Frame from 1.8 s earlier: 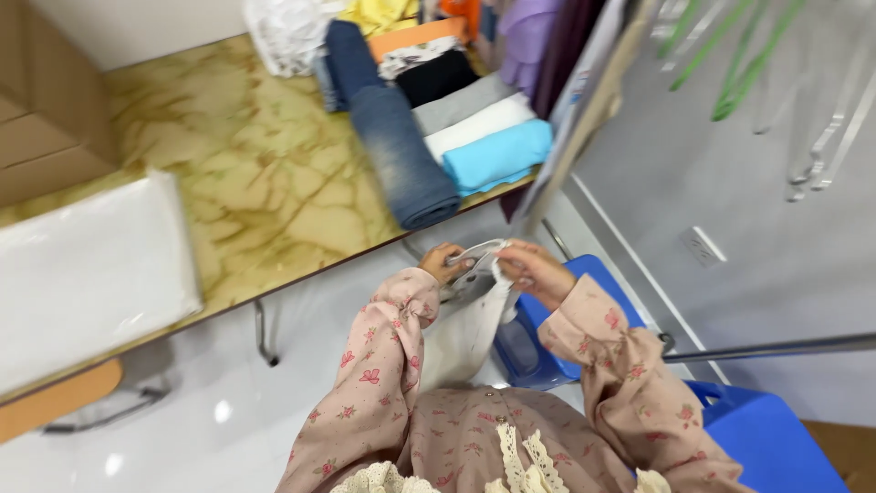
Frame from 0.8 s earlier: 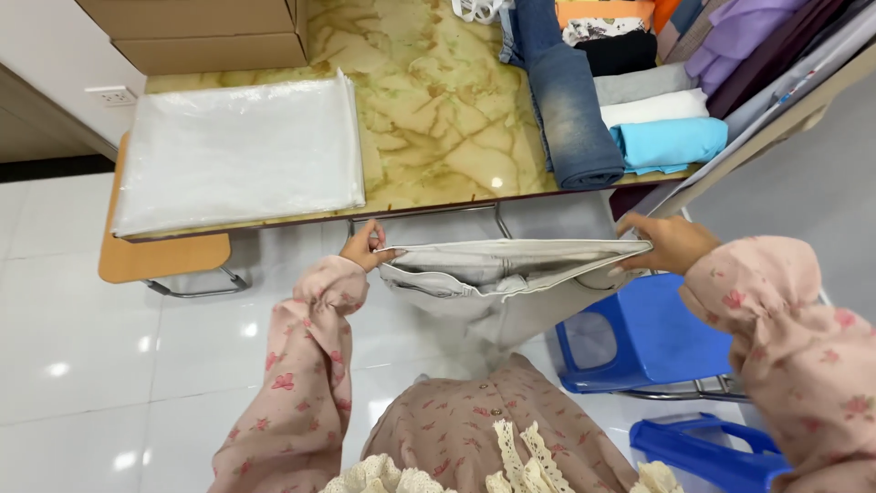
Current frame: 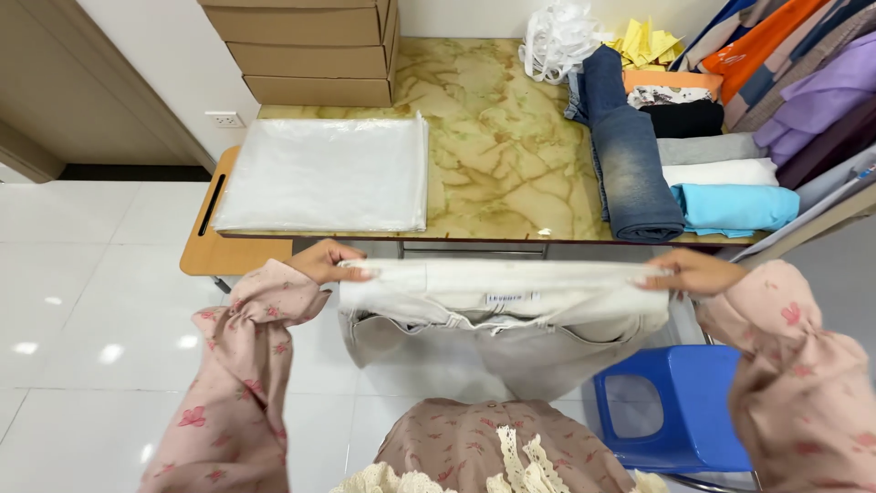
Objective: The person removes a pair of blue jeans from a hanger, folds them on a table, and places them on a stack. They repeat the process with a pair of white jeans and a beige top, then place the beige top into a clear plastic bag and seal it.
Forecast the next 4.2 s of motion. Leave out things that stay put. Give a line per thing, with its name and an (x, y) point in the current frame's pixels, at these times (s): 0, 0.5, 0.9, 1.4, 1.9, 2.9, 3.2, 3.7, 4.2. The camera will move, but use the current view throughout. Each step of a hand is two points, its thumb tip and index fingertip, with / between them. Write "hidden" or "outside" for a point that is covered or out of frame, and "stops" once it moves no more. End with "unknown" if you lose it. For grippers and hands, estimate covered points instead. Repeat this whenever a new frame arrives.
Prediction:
white jeans: (504, 318) (494, 226) (502, 264) (502, 269) (538, 236) (537, 123) (522, 126) (516, 157) (517, 161)
left hand: (371, 273)/(356, 277) (492, 239)/(492, 247) (513, 251)/(527, 248) (485, 250)/(474, 215) (506, 218)/(501, 202) (518, 44)/(503, 50) (499, 67)/(487, 65) (484, 114)/(487, 102) (491, 114)/(496, 114)
right hand: (636, 283)/(646, 293) (499, 254)/(499, 264) (518, 283)/(536, 274) (549, 237)/(580, 226) (609, 189)/(634, 173) (566, 56)/(574, 52) (550, 70)/(555, 63) (548, 94)/(546, 87) (551, 126)/(535, 120)

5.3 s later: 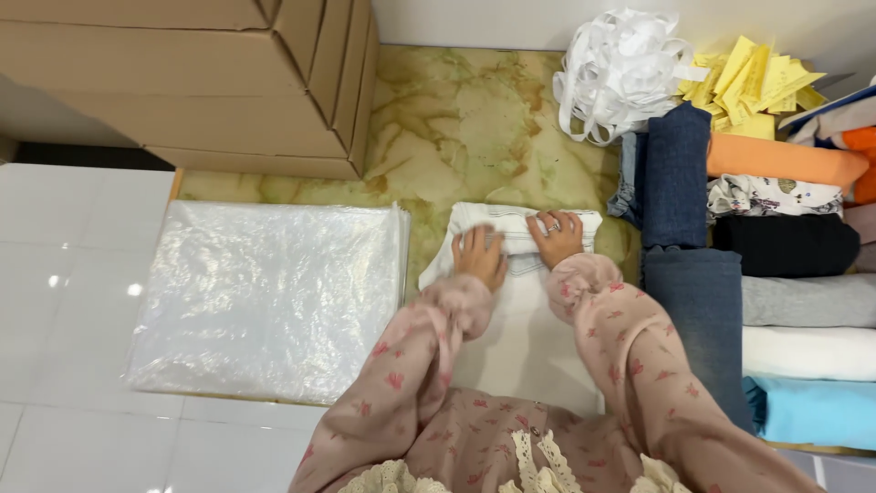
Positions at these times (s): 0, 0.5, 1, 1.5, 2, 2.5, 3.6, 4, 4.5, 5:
white jeans: (520, 294) (526, 289) (516, 299) (507, 308) (513, 308) (504, 333) (504, 348) (517, 280) (522, 260) (518, 249)
left hand: (505, 261)/(502, 238) (498, 216)/(498, 206) (495, 269)/(501, 255) (484, 253)/(494, 248) (494, 320)/(492, 264) (482, 287)/(489, 283) (489, 375)/(482, 307) (487, 262)/(497, 221) (491, 224)/(499, 211) (486, 244)/(497, 220)
right hand: (535, 226)/(527, 219) (533, 265)/(531, 221) (523, 273)/(524, 241) (535, 288)/(524, 256) (533, 302)/(524, 254) (529, 352)/(522, 308) (525, 369)/(512, 317) (535, 261)/(529, 237) (540, 262)/(537, 211) (544, 240)/(538, 207)

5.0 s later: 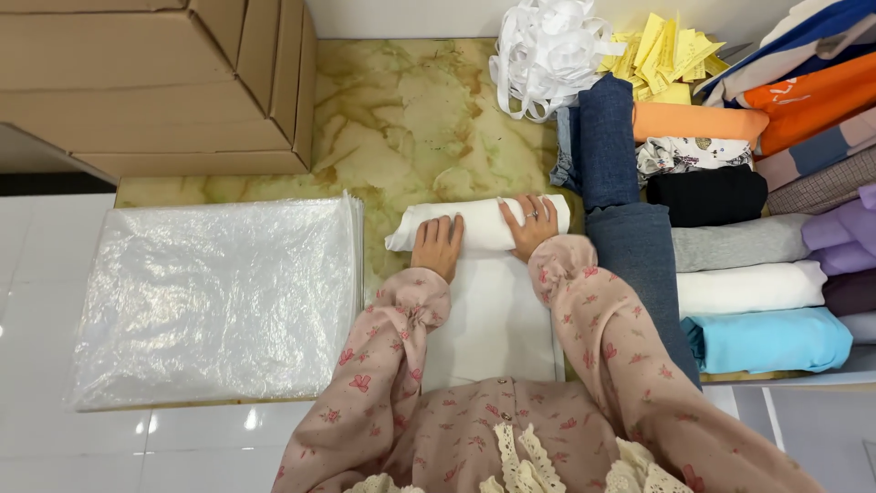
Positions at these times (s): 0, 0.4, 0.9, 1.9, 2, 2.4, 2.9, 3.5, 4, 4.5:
white jeans: (483, 244) (487, 262) (474, 287) (490, 337) (488, 335) (489, 312) (483, 242) (487, 232) (476, 255) (495, 298)
left hand: (452, 242)/(459, 217) (452, 256)/(460, 241) (451, 325)/(451, 312) (491, 370)/(482, 329) (479, 368)/(476, 317) (467, 332)/(469, 284) (462, 268)/(467, 213) (462, 220)/(469, 209) (472, 289)/(465, 269) (482, 274)/(486, 270)
right hand: (507, 232)/(498, 200) (506, 276)/(506, 228) (495, 300)/(488, 242) (515, 361)/(492, 292) (514, 359)/(499, 300) (512, 335)/(504, 292) (504, 254)/(496, 219) (505, 265)/(505, 224) (499, 278)/(485, 221) (507, 343)/(503, 301)

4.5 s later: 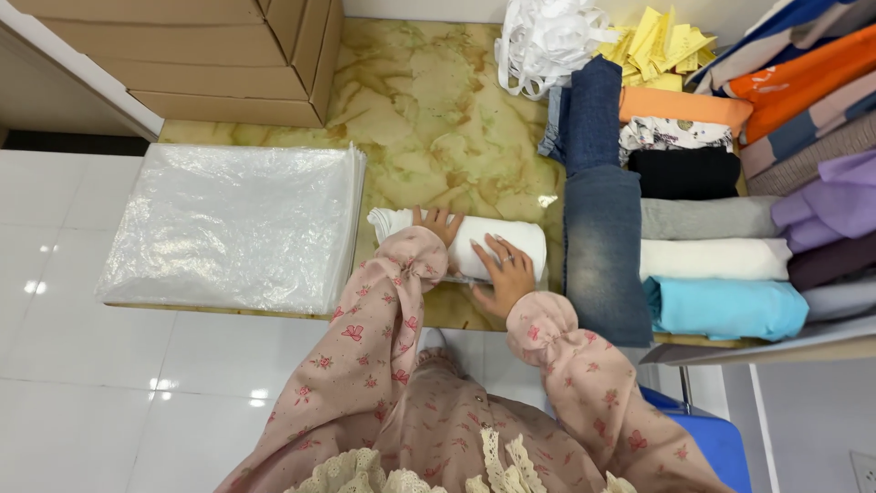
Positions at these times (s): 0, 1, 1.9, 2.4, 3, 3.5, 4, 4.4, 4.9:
white jeans: (465, 245) (478, 243) (544, 114) (548, 126) (543, 124) (541, 125) (542, 119) (534, 167) (537, 220)
left hand: (456, 224)/(459, 219) (507, 252)/(467, 261) (556, 112)/(536, 134) (550, 128)/(525, 142) (543, 131)/(513, 143) (543, 136)/(511, 144) (554, 142)/(505, 143) (502, 189)/(486, 184) (548, 259)/(507, 231)
right hand: (473, 288)/(471, 245) (478, 263)/(509, 244) (537, 155)/(562, 133) (589, 151)/(589, 141) (619, 153)/(622, 149) (615, 155)/(620, 151) (565, 162)/(577, 138) (530, 196)/(552, 192) (573, 247)/(598, 216)

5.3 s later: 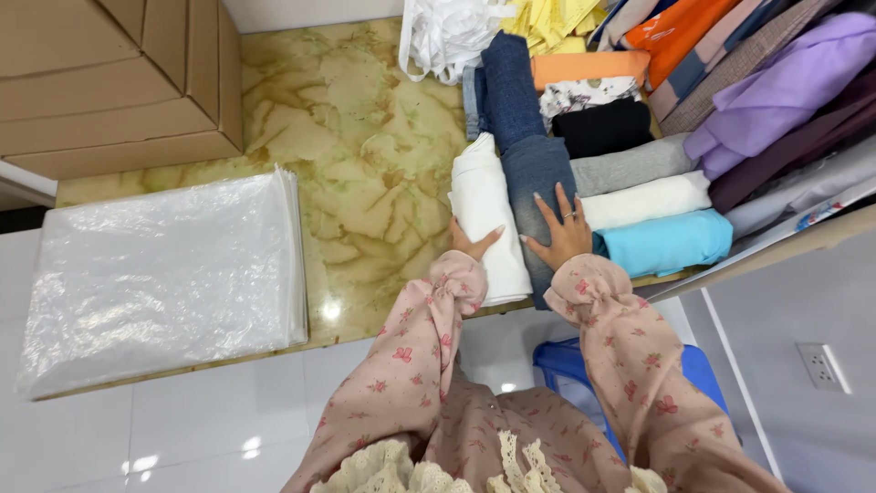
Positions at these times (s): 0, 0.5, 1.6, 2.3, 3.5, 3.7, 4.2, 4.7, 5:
white jeans: (487, 222) (496, 227) (506, 210) (513, 210) (552, 201) stops
left hand: (501, 227)/(455, 214) (512, 238)/(465, 223) (517, 223)/(468, 207) (506, 184)/(456, 176) (508, 107)/(471, 109) (521, 99)/(470, 92) (538, 115)/(506, 99) (536, 118)/(509, 101) (553, 138)/(538, 129)
right hand: (528, 240)/(536, 197) (532, 240)/(536, 199) (544, 244)/(583, 203) (594, 210)/(605, 197) (595, 201)/(622, 184) (594, 195)/(622, 182) (595, 194)/(623, 181) (592, 194)/(618, 182) (623, 192)/(632, 184)

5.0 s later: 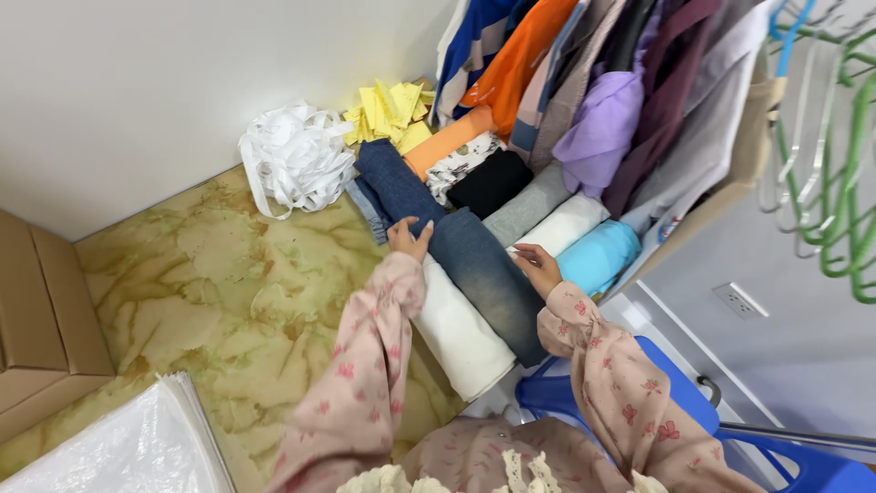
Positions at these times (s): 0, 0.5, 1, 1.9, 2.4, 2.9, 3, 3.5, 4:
beige printed top: (739, 164) (739, 164) (739, 164) (742, 264) (733, 297) (683, 376) (686, 387) (694, 404) outside
left hand: (432, 223)/(416, 218) (536, 244)/(530, 239) (655, 265)/(659, 256) (790, 166)/(751, 157) (769, 239)/(759, 244) (673, 276)/(654, 262) (672, 284)/(658, 272) (663, 339)/(661, 311) (590, 451)/(579, 420)
right hand: (511, 253)/(516, 242) (614, 258)/(614, 252) (706, 233)/(746, 203) (745, 276)/(755, 257) (727, 280)/(710, 269) (728, 310)/(692, 302) (726, 318)/(711, 311) (679, 366)/(680, 343) (617, 444)/(594, 424)

